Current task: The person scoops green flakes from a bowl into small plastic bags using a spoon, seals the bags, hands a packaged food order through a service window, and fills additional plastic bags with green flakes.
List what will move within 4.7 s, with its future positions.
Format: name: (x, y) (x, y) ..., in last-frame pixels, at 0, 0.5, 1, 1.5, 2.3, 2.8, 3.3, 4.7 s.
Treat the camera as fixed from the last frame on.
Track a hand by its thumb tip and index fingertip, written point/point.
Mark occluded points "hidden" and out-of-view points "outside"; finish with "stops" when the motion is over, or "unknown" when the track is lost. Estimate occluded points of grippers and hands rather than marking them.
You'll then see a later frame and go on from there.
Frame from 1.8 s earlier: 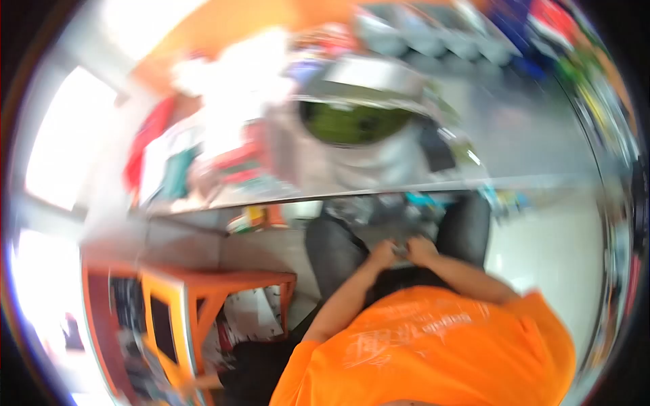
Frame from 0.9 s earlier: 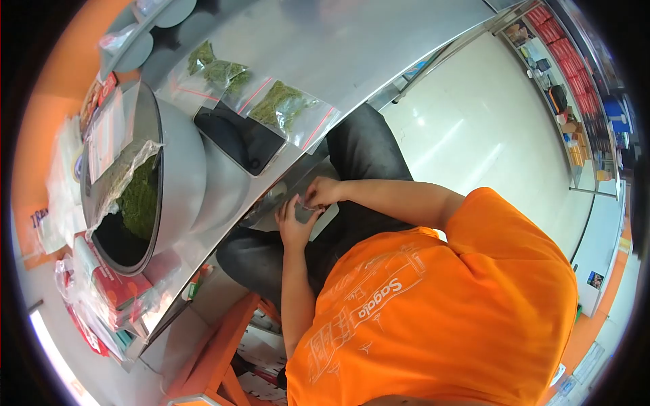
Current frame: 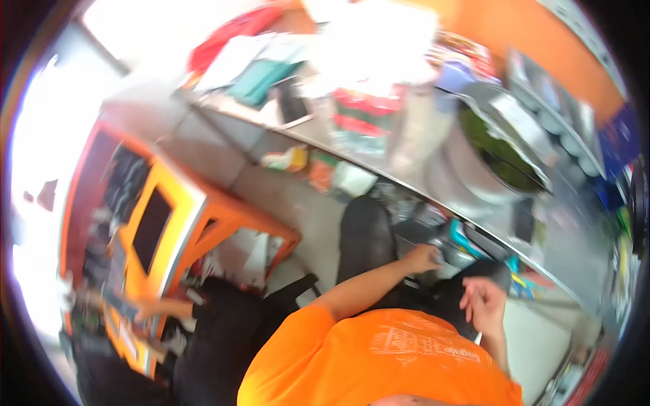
small clear zip bag: (437, 257) (434, 262) (434, 266) (437, 264) (433, 268) (433, 265) (429, 264) (477, 262)
black long-handled spoon: hidden (518, 171) (523, 145) (515, 149) (504, 156) (521, 165) (530, 179) (518, 175)
left hand: (441, 269)/(437, 256) (440, 273)/(440, 260) (440, 275)/(439, 262) (443, 275)/(441, 263) (437, 275)/(437, 263) (439, 276)/(436, 264) (434, 275)/(431, 262) (476, 285)/(489, 247)
right hand: (470, 288)/(465, 285) (547, 183)/(557, 189) (533, 151)/(532, 154) (525, 159)/(523, 161) (532, 153)/(529, 157) (557, 166)/(547, 167) (556, 178)/(545, 180) (563, 190)/(554, 190)

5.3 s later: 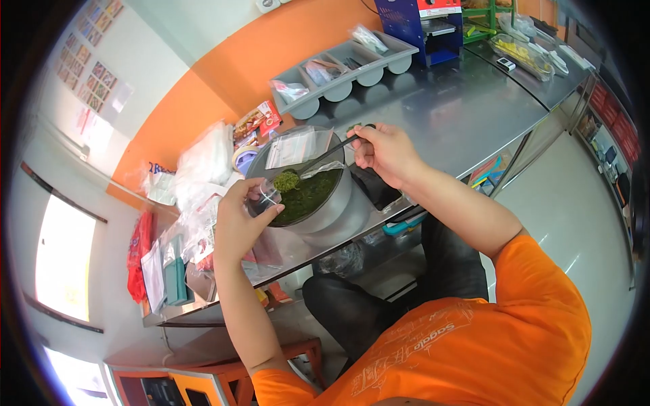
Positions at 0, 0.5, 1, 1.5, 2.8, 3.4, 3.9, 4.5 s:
small clear zip bag: (263, 199) (273, 190) (271, 193) (267, 188) (297, 263) (381, 270) (386, 268) (387, 266)
black long-handled spoon: (322, 156) (303, 165) (300, 164) (305, 152) (319, 191) stops
left hand: (278, 209)/(261, 183) (293, 192)/(277, 172) (292, 186)/(281, 173) (289, 179)/(277, 175) (326, 264)/(300, 233) (392, 269)/(385, 255) (386, 265)/(387, 263) (383, 264)/(384, 264)
right hand: (359, 128)/(353, 136) (317, 141)/(312, 153) (315, 147)/(310, 155) (330, 131)/(320, 136) (384, 229)/(374, 192) (389, 265)/(387, 265) (391, 263)/(391, 263) (393, 260)/(393, 262)

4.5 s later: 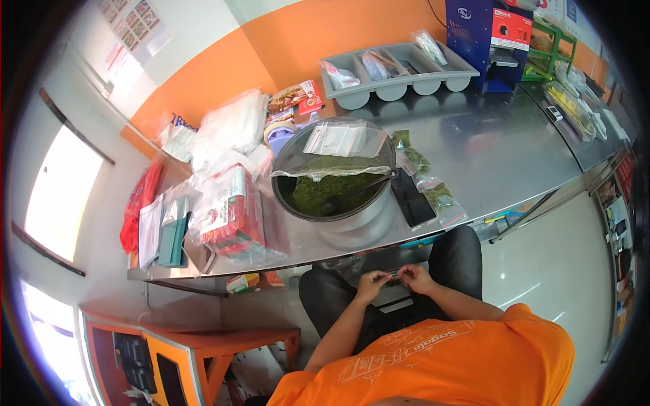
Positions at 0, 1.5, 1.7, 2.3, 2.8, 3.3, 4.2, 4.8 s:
small clear zip bag: (392, 279) (392, 288) (399, 299) (472, 146) (456, 164) stops
small clear zip bag: hidden hidden hidden hidden (353, 147) (354, 149) (342, 134) (437, 234)
left hand: (389, 276)/(390, 276) (389, 281)/(390, 282) (387, 284)/(391, 286) (388, 298)/(390, 292) (394, 300)/(395, 291) (393, 300)/(392, 290) (394, 300)/(392, 292) (393, 285)/(395, 278)
right hand: (401, 275)/(399, 276) (398, 285)/(399, 288) (409, 294)/(407, 296) (472, 170)/(470, 158) (404, 141)/(386, 126) (354, 142)/(355, 137) (353, 112)/(349, 111) (453, 218)/(451, 223)

